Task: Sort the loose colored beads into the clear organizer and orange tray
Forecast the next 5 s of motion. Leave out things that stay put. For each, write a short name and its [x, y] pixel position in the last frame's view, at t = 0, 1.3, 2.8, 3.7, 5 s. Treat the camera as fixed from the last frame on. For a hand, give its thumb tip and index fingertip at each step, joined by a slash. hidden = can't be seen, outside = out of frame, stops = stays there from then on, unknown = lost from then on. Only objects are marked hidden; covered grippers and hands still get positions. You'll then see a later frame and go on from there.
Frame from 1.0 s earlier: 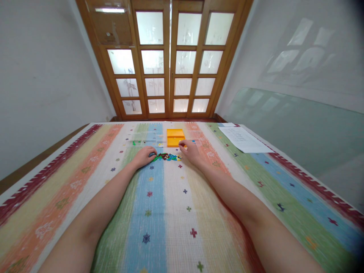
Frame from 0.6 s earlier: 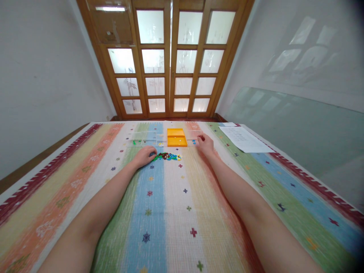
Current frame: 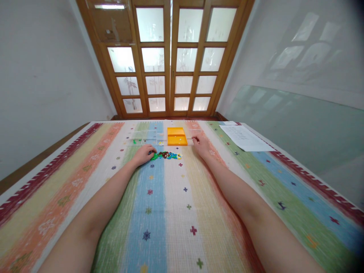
green bead: [154, 154] [141, 142] hidden hidden hidden
dark green bead: hidden hidden hidden [150, 148] [144, 142]
left hand: [153, 154]/[156, 154] [141, 143]/[141, 143] [157, 155]/[160, 154] [149, 148]/[151, 148] [144, 143]/[146, 140]
right hand: [195, 140]/[192, 139] [189, 142]/[186, 142] [186, 145]/[183, 145] [186, 145]/[182, 145] [179, 151]/[177, 152]

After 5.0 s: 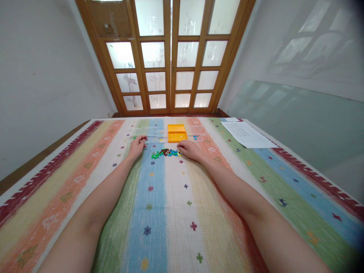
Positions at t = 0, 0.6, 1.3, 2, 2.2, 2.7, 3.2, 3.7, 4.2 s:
blue bead: hidden [177, 150] [197, 135] hidden hidden hidden hidden hidden hidden
green bead: hidden hidden hidden hidden hidden hidden hidden [156, 151] [146, 139]
left hand: [145, 141]/[147, 137] [149, 144]/[151, 138] [153, 147]/[157, 145] [154, 148]/[158, 147] [154, 148]/[158, 148] [157, 152]/[160, 152] [155, 151]/[159, 152] [156, 152]/[157, 152] [147, 141]/[148, 141]
right hand: [179, 148]/[178, 149] [178, 150]/[177, 151] [198, 134]/[197, 133] [165, 162]/[162, 157] [165, 162]/[161, 157] [167, 159]/[164, 157] [168, 155]/[165, 156] [169, 158]/[165, 158] [182, 146]/[181, 146]

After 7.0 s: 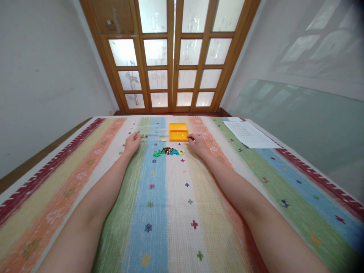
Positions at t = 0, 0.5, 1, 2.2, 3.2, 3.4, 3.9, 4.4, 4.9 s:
green bead: hidden hidden hidden [162, 150] [139, 135] hidden hidden hidden hidden
left hand: [142, 137]/[142, 133] [161, 157]/[164, 145] [162, 152]/[163, 151] [163, 152]/[165, 151] [139, 136]/[140, 135] [142, 137]/[144, 136] [145, 139]/[148, 135] [150, 143]/[153, 140] [156, 151]/[159, 150]

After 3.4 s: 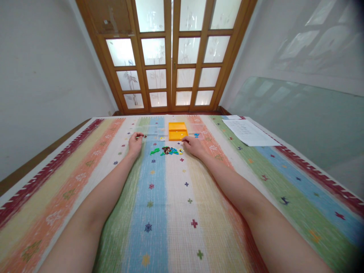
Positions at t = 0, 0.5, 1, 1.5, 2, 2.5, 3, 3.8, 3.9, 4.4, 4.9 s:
green bead: hidden hidden hidden hidden hidden hidden [157, 149] [140, 136] [137, 135] hidden hidden
left hand: [141, 137]/[143, 136] [144, 139]/[147, 135] [149, 143]/[153, 140] [155, 151]/[158, 149] [158, 152]/[160, 150] [157, 151]/[158, 149] [157, 151]/[159, 148] [139, 137]/[141, 135] [138, 137]/[140, 135] [142, 139]/[144, 137] [156, 152]/[158, 149]

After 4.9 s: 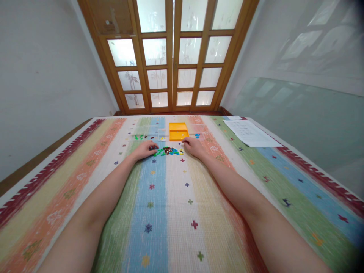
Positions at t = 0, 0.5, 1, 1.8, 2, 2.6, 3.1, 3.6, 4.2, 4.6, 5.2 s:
green bead: hidden hidden [157, 151] [151, 145] [139, 137] hidden hidden hidden hidden hidden hidden
left hand: [157, 152]/[159, 149] [153, 157]/[155, 154] [157, 153]/[160, 151] [151, 149]/[151, 148] [141, 137]/[139, 136] [138, 137]/[139, 134] [159, 149]/[162, 148] [161, 151]/[166, 151] [158, 153]/[165, 151] [160, 154]/[166, 153] [161, 153]/[168, 152]
right hand: [186, 144]/[182, 143] [186, 143]/[182, 143] [186, 143]/[182, 143] [186, 144]/[181, 143] [185, 144]/[181, 144] [183, 144]/[180, 144] [171, 154]/[168, 153] [174, 150]/[173, 150] stops

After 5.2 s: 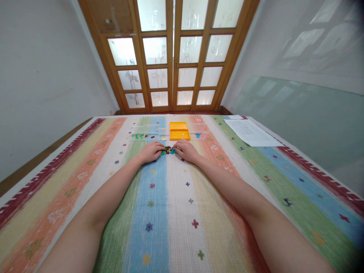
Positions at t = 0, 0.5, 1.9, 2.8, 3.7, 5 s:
dark brown bead: hidden hidden hidden [166, 148] [153, 138] hidden
left hand: [161, 152]/[168, 151] [158, 147]/[164, 145] [163, 150]/[167, 149] [164, 151]/[170, 150] [151, 141]/[155, 138] [158, 146]/[162, 145]

